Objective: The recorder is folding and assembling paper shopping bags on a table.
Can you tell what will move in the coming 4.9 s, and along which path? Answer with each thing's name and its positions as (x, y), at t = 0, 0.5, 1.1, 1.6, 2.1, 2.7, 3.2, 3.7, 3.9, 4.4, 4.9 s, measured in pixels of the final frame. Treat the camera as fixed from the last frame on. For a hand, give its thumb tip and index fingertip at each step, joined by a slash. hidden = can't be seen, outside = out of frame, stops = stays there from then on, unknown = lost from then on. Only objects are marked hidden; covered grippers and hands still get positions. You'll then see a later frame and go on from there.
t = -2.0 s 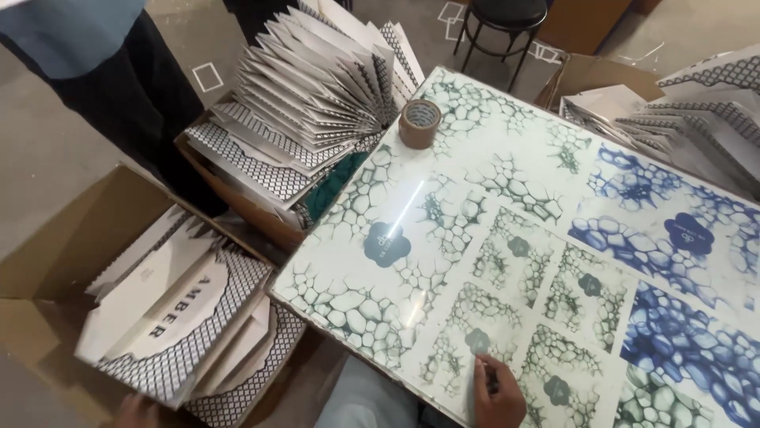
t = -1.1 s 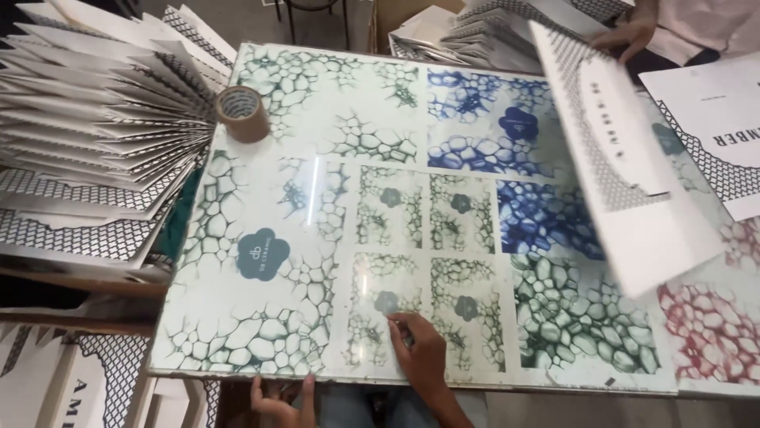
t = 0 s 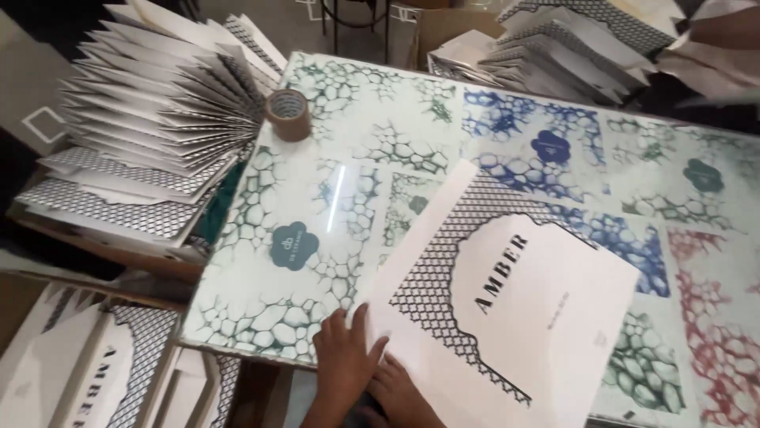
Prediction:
white AMBER paper bag with black lattice print: (511, 303) (502, 306) (442, 271) (408, 320) (407, 327) (422, 317) stops
left hand: (383, 338)/(361, 302) (398, 352)/(371, 306) (341, 192)/(362, 165) (345, 209)/(353, 203) (366, 267)/(363, 234) (342, 268)/(342, 226) (411, 242)/(424, 223) (415, 249)/(433, 222) (423, 245)/(435, 214) (424, 248)/(433, 222) (422, 253)/(430, 238)
right hand: (363, 410)/(364, 381) (419, 345)/(427, 338) (460, 277)/(468, 261) (476, 236)/(477, 198) (461, 261)/(467, 235) (470, 270)/(495, 227) (497, 244)/(523, 224) (509, 270)/(549, 256) (493, 273)/(527, 259) (494, 270)/(524, 259) (496, 269)/(530, 256)

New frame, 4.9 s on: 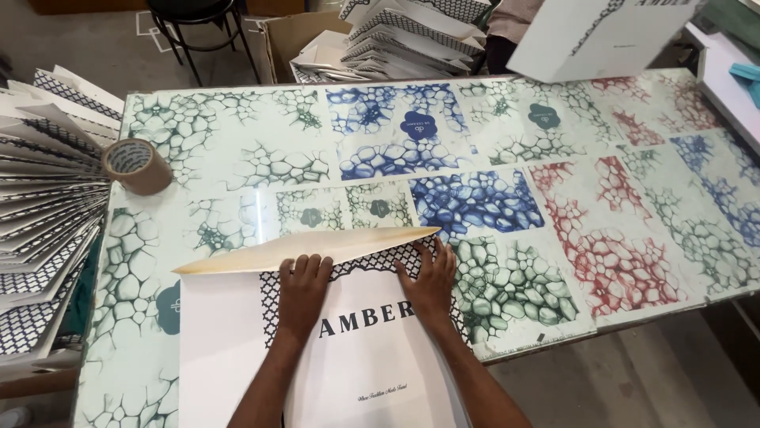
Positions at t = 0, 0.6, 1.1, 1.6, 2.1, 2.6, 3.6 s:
white AMBER paper bag with black lattice print: (330, 342) (340, 358) (373, 146) (350, 293) (355, 284) (321, 200) (387, 200)
left hand: (323, 274)/(326, 256) (313, 248)/(307, 240) (77, 86)/(75, 61) (29, 272)/(43, 233) (301, 376)/(304, 336) (293, 218)/(324, 216) (407, 246)/(381, 208)
right hand: (398, 264)/(423, 243) (443, 280)/(448, 274) (604, 143)/(599, 117) (384, 380)/(351, 365) (399, 402)/(347, 304) (390, 260)/(423, 226) (445, 275)/(467, 275)

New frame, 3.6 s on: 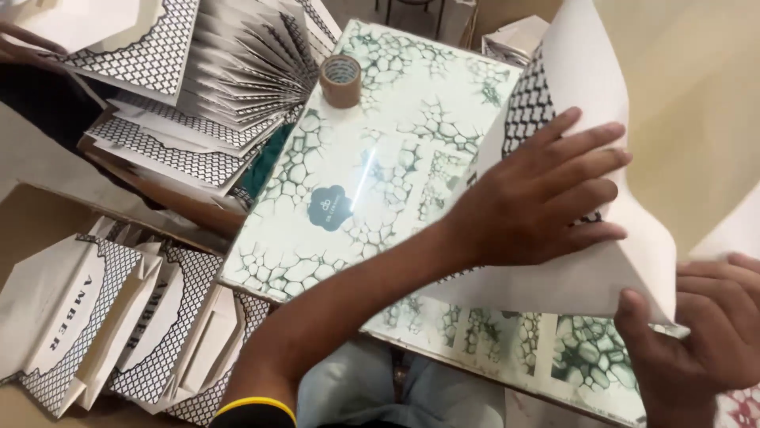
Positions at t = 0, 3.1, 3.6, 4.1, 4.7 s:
white AMBER paper bag with black lattice print: (606, 190) (631, 136) (661, 136) (578, 133) (579, 119)
right hand: (626, 295)/(651, 308) (562, 278)/(590, 270) (574, 277)/(598, 272) (583, 324)/(592, 317) (609, 267)/(612, 234)

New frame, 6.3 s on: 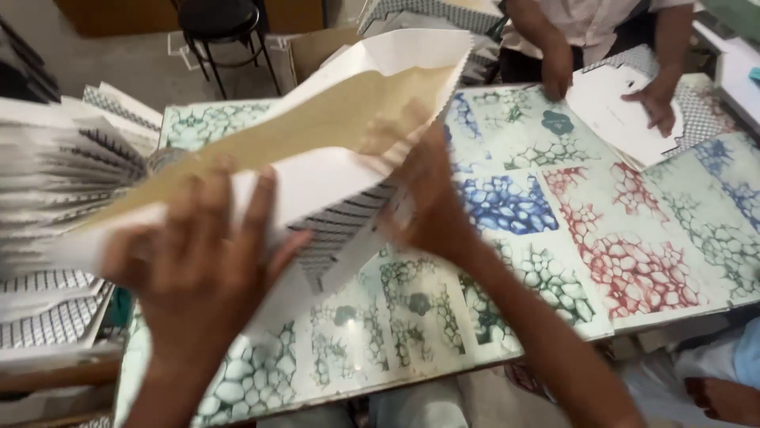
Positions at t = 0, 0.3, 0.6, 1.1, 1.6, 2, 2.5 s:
white AMBER paper bag with black lattice print: (309, 190) (332, 180) (369, 200) (363, 206) (376, 204) (348, 217) (338, 340)
left hand: (296, 238)/(251, 173) (282, 275)/(254, 225) (327, 363)/(321, 262) (331, 301)/(312, 220) (373, 342)/(329, 328) (227, 306)/(220, 288) (216, 244)/(207, 228)
right hand: (372, 193)/(363, 153) (348, 237)/(357, 172) (400, 250)/(395, 193) (426, 293)/(433, 226) (409, 296)/(428, 257) (331, 283)/(342, 219) (339, 241)/(369, 232)

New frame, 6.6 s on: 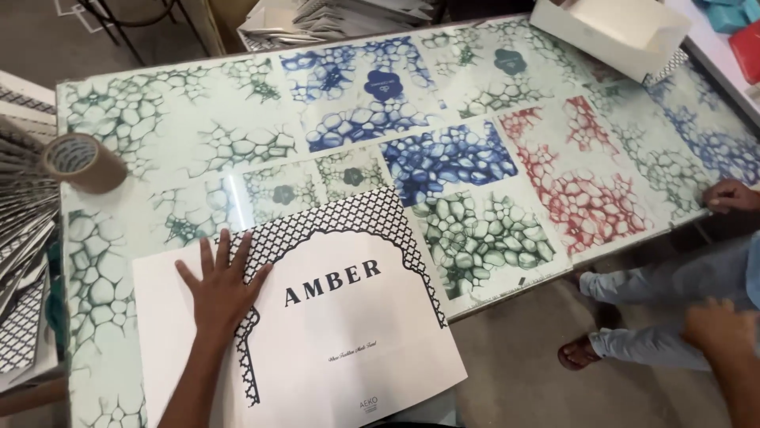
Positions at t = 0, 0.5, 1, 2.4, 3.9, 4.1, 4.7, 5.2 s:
white AMBER paper bag with black lattice print: (303, 323) (305, 314) (303, 318) (302, 333) (305, 332) (306, 333) (310, 338) (320, 342)
left hand: (268, 267)/(246, 233) (270, 262)/(248, 228) (269, 263)/(246, 228) (275, 254)/(250, 234) outside/(309, 405) unknown

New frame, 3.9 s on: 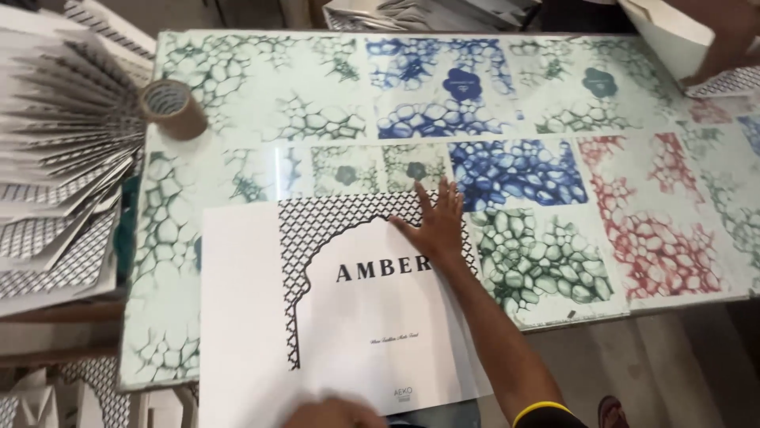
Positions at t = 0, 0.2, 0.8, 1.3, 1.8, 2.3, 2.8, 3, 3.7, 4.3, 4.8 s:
white AMBER paper bag with black lattice print: (344, 309) (345, 309) (349, 316) (357, 323) (346, 316) (361, 329) (433, 294) (430, 289) (359, 289) (361, 286) (368, 283)
right hand: (392, 220)/(418, 180) (393, 219)/(419, 182) (399, 224)/(425, 187) (402, 232)/(426, 193) (343, 226)/(353, 198) (300, 215)/(310, 222) (279, 165)/(294, 161) (288, 172)/(303, 130) (431, 234)/(473, 204) (418, 227)/(447, 195) (422, 224)/(441, 182)

